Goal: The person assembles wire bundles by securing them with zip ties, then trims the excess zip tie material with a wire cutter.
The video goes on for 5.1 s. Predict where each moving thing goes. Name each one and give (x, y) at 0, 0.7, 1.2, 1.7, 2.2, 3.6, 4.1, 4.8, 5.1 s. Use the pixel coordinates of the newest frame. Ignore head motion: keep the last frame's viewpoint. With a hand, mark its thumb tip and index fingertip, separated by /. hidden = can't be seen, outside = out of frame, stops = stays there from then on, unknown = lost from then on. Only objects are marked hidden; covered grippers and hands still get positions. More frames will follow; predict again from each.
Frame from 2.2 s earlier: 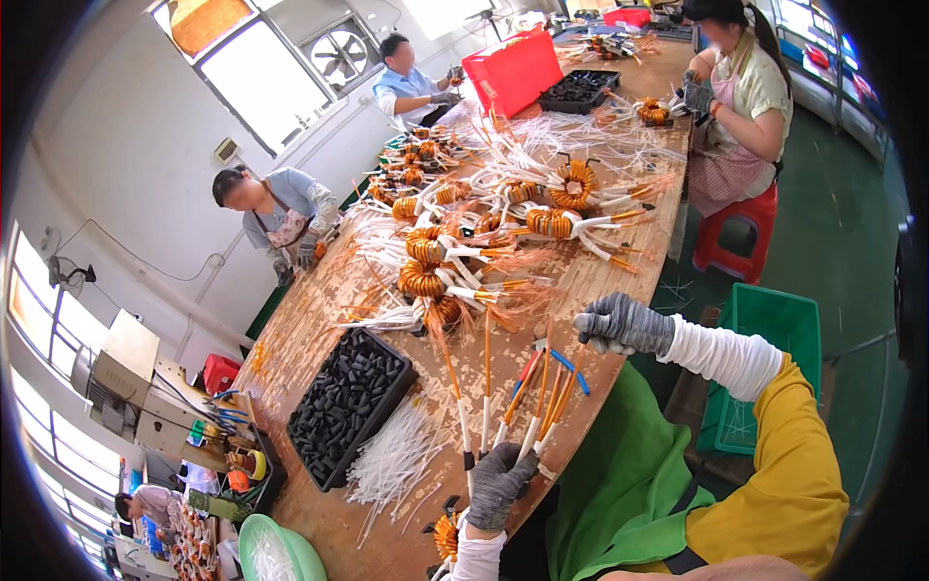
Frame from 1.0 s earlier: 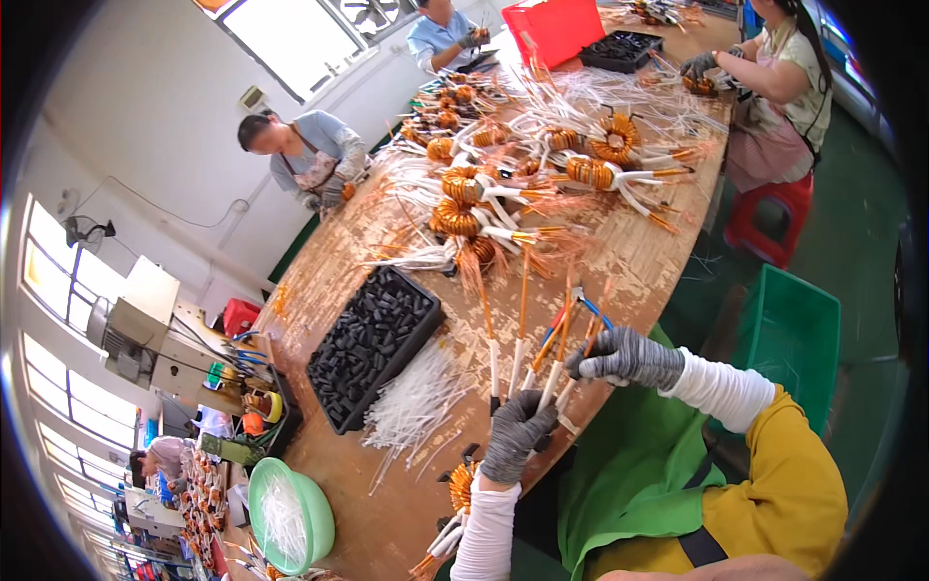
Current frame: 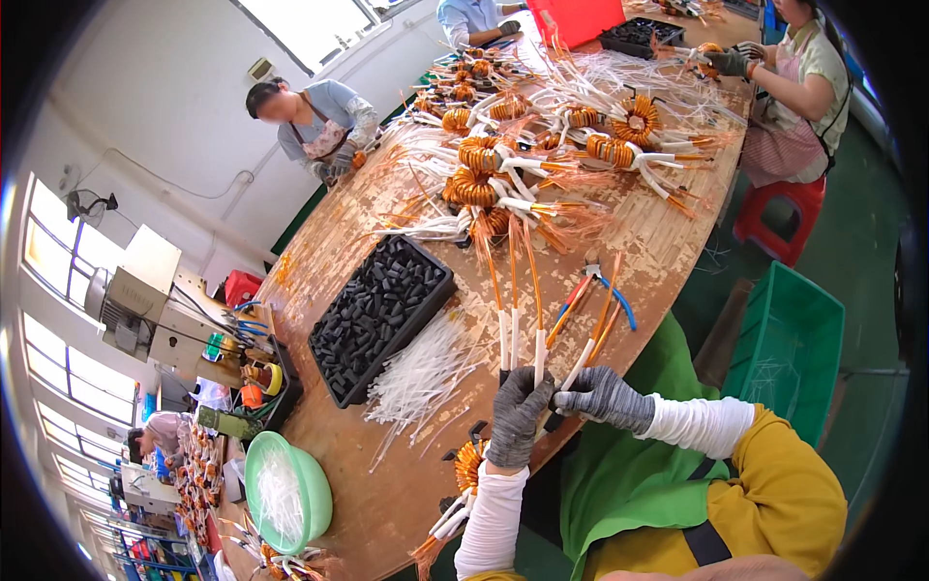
left hand: (549, 384)/(548, 380) (574, 359)/(573, 321) (577, 353)/(576, 316) (575, 355)/(575, 317) (575, 358)/(572, 320) (552, 404)/(547, 383) (550, 413)/(538, 384) (546, 413)/(544, 399) (545, 415)/(543, 399)
right hand: (560, 399)/(557, 402) (604, 153)/(574, 179) (604, 160)/(572, 182) (598, 191)/(562, 200) (611, 231)/(595, 240) (569, 347)/(574, 351) (553, 390)/(554, 387) (577, 408)/(571, 407) (565, 406)/(559, 398)

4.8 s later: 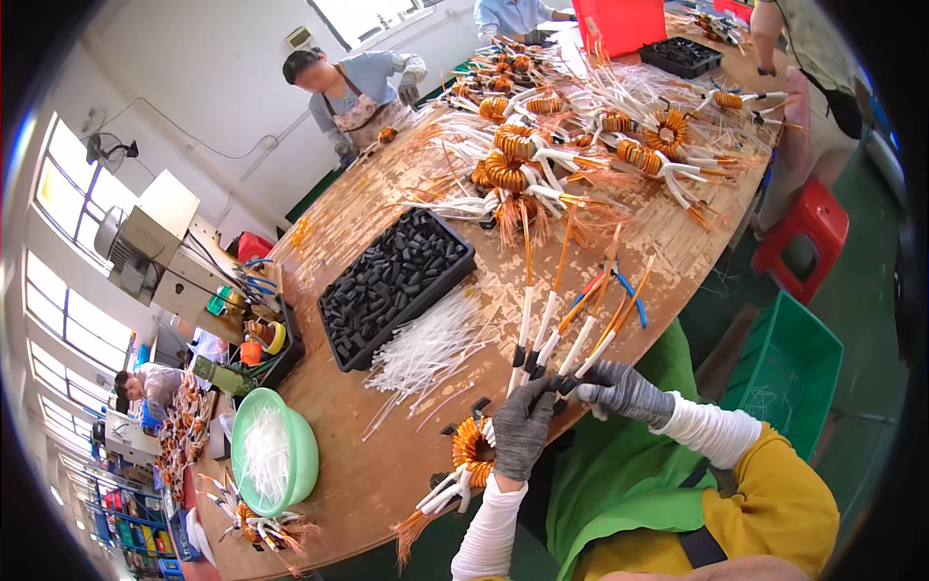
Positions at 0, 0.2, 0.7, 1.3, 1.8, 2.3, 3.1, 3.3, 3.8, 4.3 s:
copper toroidal coil with white-sleeved leads: (473, 447) (475, 449) (502, 456) (485, 454) (495, 449) (498, 444) (477, 453) (479, 453) (483, 452) (493, 447)
white zip tie: (447, 408) (447, 408) (447, 408) (418, 407) (458, 440) (467, 424) (553, 414) (557, 410) (566, 418) (572, 430)
left hand: (552, 394)/(551, 380) (550, 396)/(550, 380) (505, 410)/(501, 395) (425, 427)/(420, 423) (499, 452)/(491, 442) (491, 414)/(492, 409) (546, 414)/(542, 403) (551, 412)/(547, 401) (573, 427)/(572, 410) (495, 425)/(474, 400)
right hand: (583, 392)/(577, 392) (572, 388)/(566, 382) (583, 385)/(580, 390) (596, 417)/(591, 411) (584, 419)/(574, 420) (582, 411)/(568, 413) (579, 406)/(563, 417) (580, 404)/(564, 418) (580, 428)/(582, 427) (603, 448)/(611, 451)

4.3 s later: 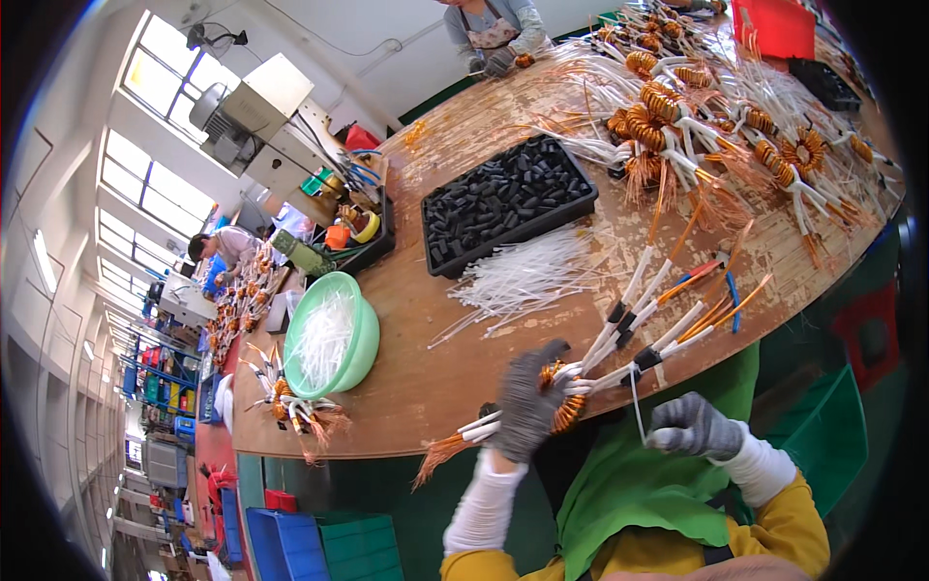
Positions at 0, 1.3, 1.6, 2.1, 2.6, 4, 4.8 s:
copper toroidal coil with white-sleeved leads: (559, 397) (579, 413) (579, 413) (579, 413) (565, 397) stops
white zip tie: (637, 407) (653, 417) stops
white zip tie: hidden (510, 325) (625, 342) (635, 376) (689, 365) (660, 374) (643, 410)
white zip tie: hidden (487, 320) (565, 331) (553, 333) (597, 333) (668, 382) hidden
left hand: (564, 374)/(553, 342) (503, 365)/(507, 373) (582, 368)/(589, 363) (594, 372)/(596, 356) (601, 335)/(603, 326) (653, 395)/(661, 382) (658, 368)/(652, 355)
right hand: (657, 437)/(661, 443) (631, 379)/(621, 365) (619, 327)/(603, 329) (615, 390)/(612, 373) (667, 375)/(666, 360) (657, 398)/(655, 388) (629, 426)/(635, 430)

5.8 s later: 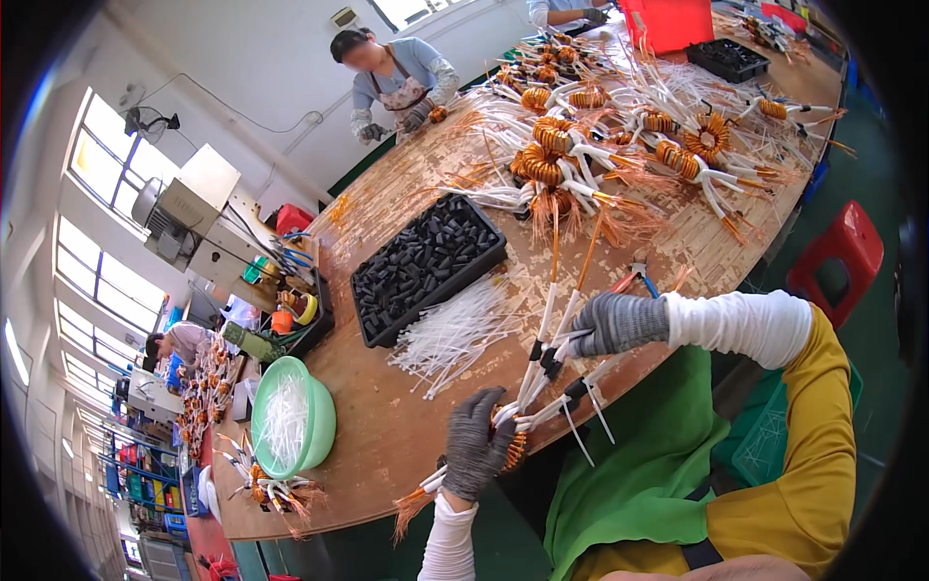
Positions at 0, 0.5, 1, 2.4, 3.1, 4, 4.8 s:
white zip tie: (575, 336) (572, 338) (568, 338) (574, 322) (517, 385) (550, 371) (572, 381)
left hand: (520, 427)/(503, 392) (499, 431)/(488, 406) (537, 359)/(536, 343) (492, 357)/(494, 351) (508, 381)/(508, 369) (523, 380)/(531, 369) (554, 386)/(550, 371)
right hand: (576, 355)/(590, 348) (568, 363)/(576, 359) (552, 360)/(554, 361) (548, 341)/(543, 334) (536, 393)/(536, 381) (568, 375)/(561, 376) (565, 390)/(568, 389)

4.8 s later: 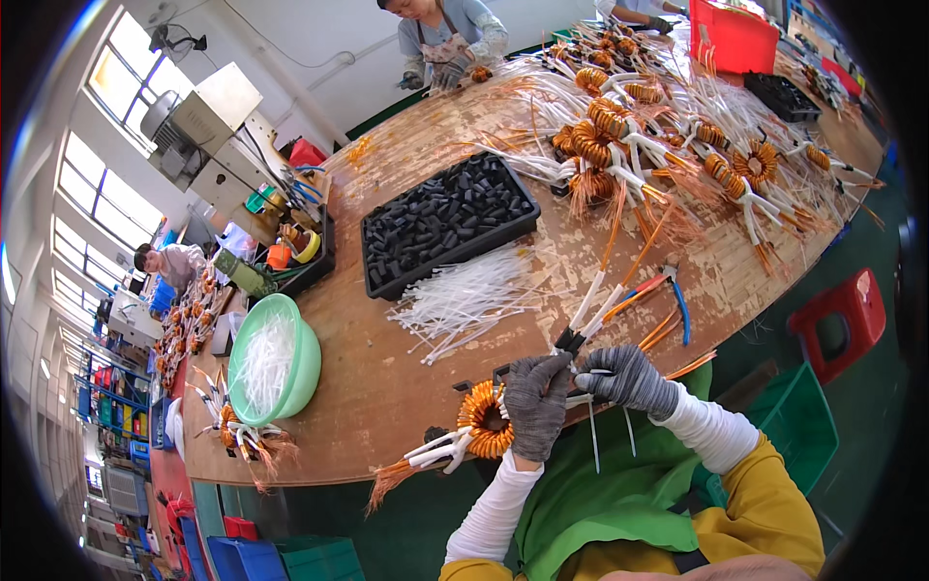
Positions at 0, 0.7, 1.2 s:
white zip tie: (588, 372) (552, 371) (564, 371)
left hand: (568, 373)/(568, 358) (565, 355)/(550, 334) (560, 361)/(553, 351)
right hand: (580, 380)/(581, 379) (552, 407)/(556, 403) (567, 403)/(571, 398)

